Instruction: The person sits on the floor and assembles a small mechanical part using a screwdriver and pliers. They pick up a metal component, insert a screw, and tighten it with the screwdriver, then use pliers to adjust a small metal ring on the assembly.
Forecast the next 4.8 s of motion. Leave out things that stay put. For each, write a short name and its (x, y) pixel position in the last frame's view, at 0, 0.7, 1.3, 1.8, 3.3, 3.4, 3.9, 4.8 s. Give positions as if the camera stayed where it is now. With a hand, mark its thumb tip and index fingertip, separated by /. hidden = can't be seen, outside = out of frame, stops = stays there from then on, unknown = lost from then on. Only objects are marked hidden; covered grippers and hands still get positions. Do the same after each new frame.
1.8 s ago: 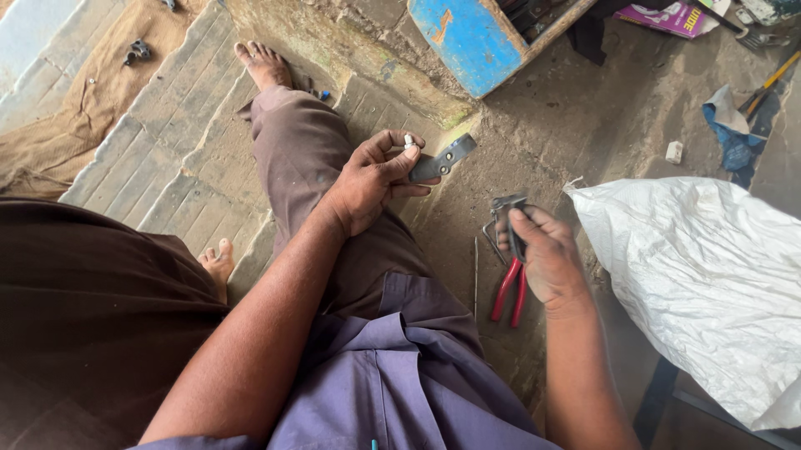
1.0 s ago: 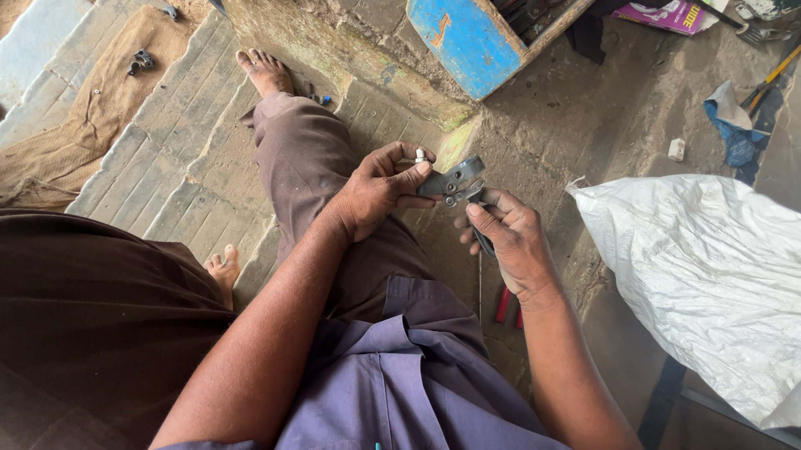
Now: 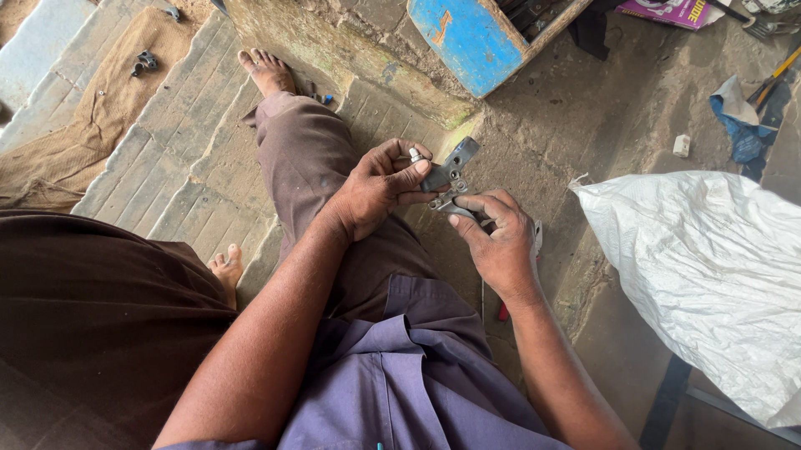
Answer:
dark grey brake lever clamp bracket: (448, 166) (448, 178) (432, 178) (431, 169) (429, 177) (430, 177) (432, 192) (429, 226)
curved grey brake lever handle: (466, 212) (467, 218) (455, 216) (470, 206) (463, 207) (466, 205) (485, 191) (452, 188)
left hand: (424, 165)/(429, 157) (444, 195)/(446, 169) (426, 184)/(441, 166) (427, 164)/(439, 147) (423, 168)/(440, 144) (423, 170)/(441, 145) (434, 194)/(446, 152) (443, 202)/(447, 217)
right hand: (451, 218)/(458, 203) (453, 219)/(463, 203) (449, 223)/(453, 208) (463, 213)/(474, 203) (451, 211)/(465, 198) (454, 209)/(466, 198) (482, 197)/(477, 181) (454, 216)/(455, 197)

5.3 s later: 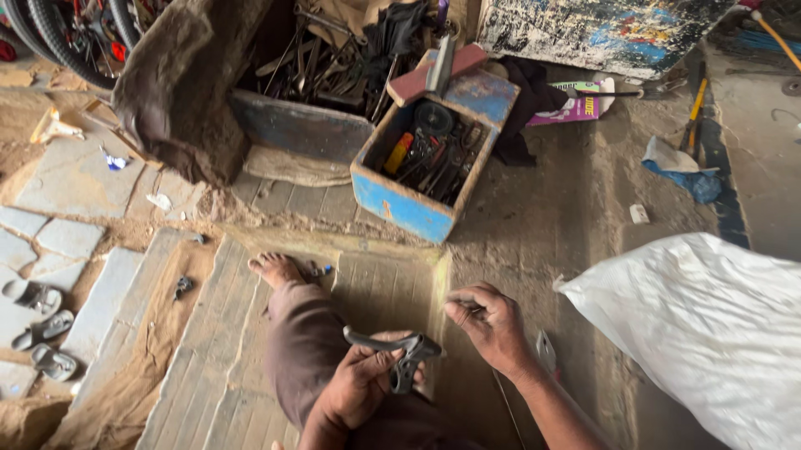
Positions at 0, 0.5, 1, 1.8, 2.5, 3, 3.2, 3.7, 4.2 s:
dark grey brake lever clamp bracket: (409, 365) (417, 314) (429, 306) (432, 306) (376, 322) (379, 325) (383, 320) (393, 313) (417, 312)
curved grey brake lever handle: (378, 344) (381, 298) (402, 291) (406, 286) (346, 304) (351, 303) (354, 299) (362, 294) (387, 293)
left hand: (396, 351)/(415, 338) (401, 302)/(418, 295) (418, 296)/(431, 292) (424, 298)/(434, 297) (362, 312)/(376, 308) (368, 312)/(380, 310) (372, 308)/(382, 307) (380, 304)/(391, 302) (404, 303)/(418, 302)
right hand: (443, 307)/(445, 298) (428, 214)/(436, 190) (462, 252)/(478, 233) (489, 269)/(509, 257) (719, 269)/(772, 263) (714, 281)/(754, 244) (719, 281)/(761, 244) (715, 280)/(767, 248) (686, 245)/(698, 236)

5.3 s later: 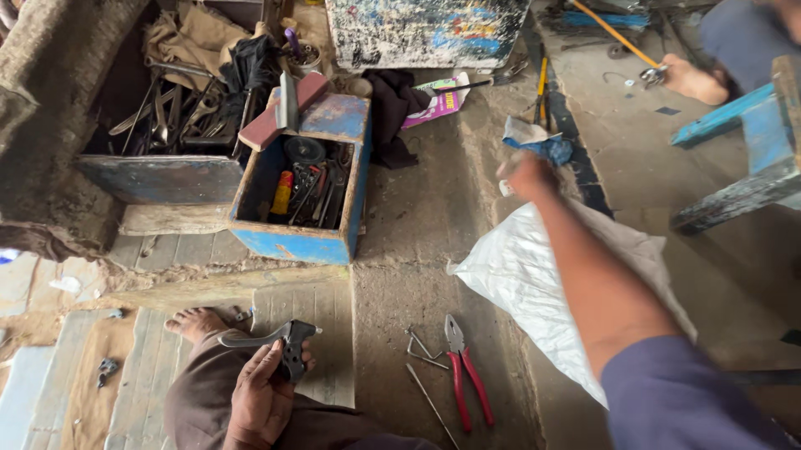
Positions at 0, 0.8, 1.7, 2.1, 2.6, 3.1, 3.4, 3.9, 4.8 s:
dark grey brake lever clamp bracket: (294, 349) (299, 347) (293, 351) (303, 348) (303, 345) (320, 337) (322, 332) (311, 340) (262, 383)
curved grey brake lever handle: (254, 341) (259, 339) (254, 343) (268, 339) (265, 337) (285, 327) (285, 323) (277, 329) (213, 381)
torn blue plastic packet: (537, 141) (537, 141) (537, 141) (537, 141) (537, 141) (537, 141) (540, 144) (414, 146) outside
left hand: (276, 346)/(293, 337) (281, 343)/(297, 338) (278, 345)/(296, 342) (284, 344)/(302, 341) (285, 342)/(302, 337) (301, 332)/(317, 330) (305, 328)/(320, 325) (296, 337)/(312, 332) (238, 381)/(262, 366)
right hand: (506, 173)/(519, 162) (488, 203)/(512, 190) (487, 199)/(516, 169) (470, 200)/(486, 164) (467, 200)/(484, 189) (537, 164)/(574, 131) (549, 160)/(560, 144) (439, 157)/(432, 139) (497, 168)/(502, 155)

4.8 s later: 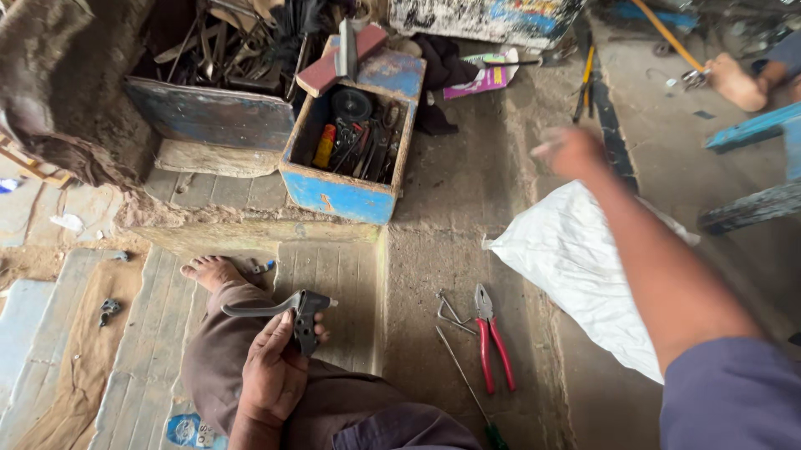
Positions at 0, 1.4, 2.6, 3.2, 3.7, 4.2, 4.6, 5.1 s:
dark grey brake lever clamp bracket: (307, 320) (340, 302) (350, 298) (392, 320) (383, 371) (390, 379) (368, 369) (354, 343)
curved grey brake lever handle: (260, 311) (302, 285) (313, 281) (356, 294) (368, 331) (371, 325) (363, 332) (373, 342)
left hand: (285, 315)/(306, 304) (322, 295)/(337, 290) (332, 291)/(348, 286) (371, 311)/(391, 304) (372, 349)/(393, 351) (375, 363)/(396, 358) (356, 345)/(381, 343) (345, 336)/(350, 325)
right hand: (541, 153)/(547, 141) (636, 163)/(646, 165) (621, 145)/(620, 143) (500, 237)/(488, 234) (402, 349)/(399, 340) (394, 333)/(396, 330) (389, 337)/(393, 331) (393, 342)/(394, 337)

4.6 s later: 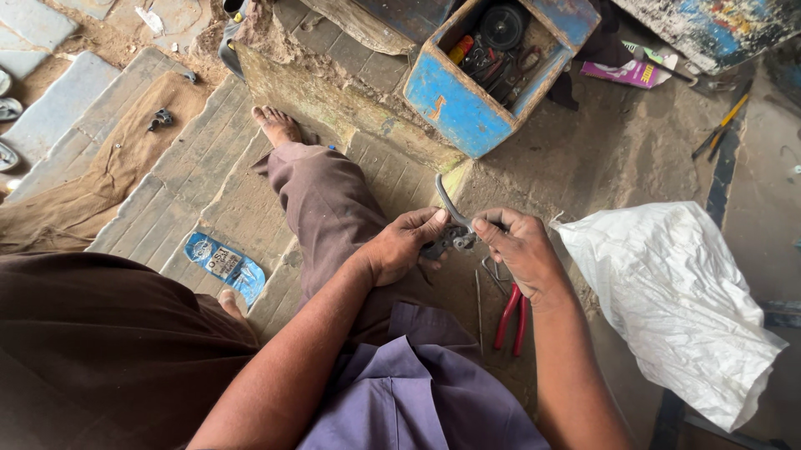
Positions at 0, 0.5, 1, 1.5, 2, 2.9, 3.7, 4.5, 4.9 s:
dark grey brake lever clamp bracket: (441, 243) (438, 216) (452, 219) (455, 221) (457, 228) (443, 240) (446, 237) (439, 234) (440, 215)
curved grey brake lever handle: (452, 210) (459, 222) (469, 240) (442, 217) (445, 223) (451, 229) (452, 226) (456, 236) (490, 235)
small metal ring washer: hidden hidden hidden (514, 238) (517, 235) (460, 218) (462, 213) (468, 224) hidden
left hand: (445, 216)/(459, 229) (436, 204)/(439, 201) (466, 251)/(468, 229) (447, 222)/(450, 238) (452, 227)/(452, 243) (456, 242)/(451, 245) (456, 242)/(453, 243) (458, 255)/(453, 233) (439, 216)/(442, 232)
right hand: (477, 223)/(475, 224) (482, 227)/(476, 228) (496, 224)/(486, 233) (519, 240)/(509, 224) (523, 244)/(514, 215) (466, 219)/(465, 208) (465, 211)/(467, 199) (469, 238)/(468, 218) (471, 233)/(484, 225)

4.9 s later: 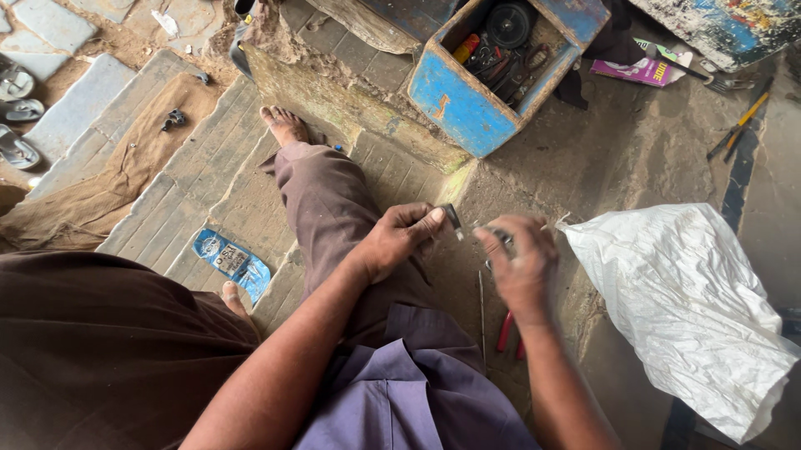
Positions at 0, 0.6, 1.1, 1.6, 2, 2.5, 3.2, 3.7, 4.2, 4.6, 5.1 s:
dark grey brake lever clamp bracket: (448, 216) (452, 219) (451, 221) (452, 216) (442, 212) (437, 201) (443, 196) stops
curved grey brake lever handle: (499, 238) (488, 217) (496, 220) (515, 222) (505, 232) (485, 232) (493, 218) (490, 214) (494, 215) stops
small metal ring washer: hidden hidden hidden hidden (471, 243) (450, 244) (460, 219) (452, 217) (454, 216) stops
left hand: (447, 217)/(451, 233) (454, 227)/(455, 236) (458, 233)/(461, 235) (448, 224)/(456, 199) (446, 226)/(442, 193) (419, 191)/(426, 181) (425, 199)/(430, 187) (420, 197)/(439, 183) (420, 199)/(444, 192) (428, 203)/(446, 189) (440, 214)/(447, 187)
right hand: (480, 235)/(493, 227) (476, 234)/(500, 207) (463, 244)/(468, 229) (484, 234)/(490, 225) (480, 250)/(484, 236) (457, 252)/(461, 237) (466, 226)/(473, 221) (458, 226)/(463, 220) (456, 226)/(461, 222) (463, 225)/(467, 222) (463, 225)/(467, 217)

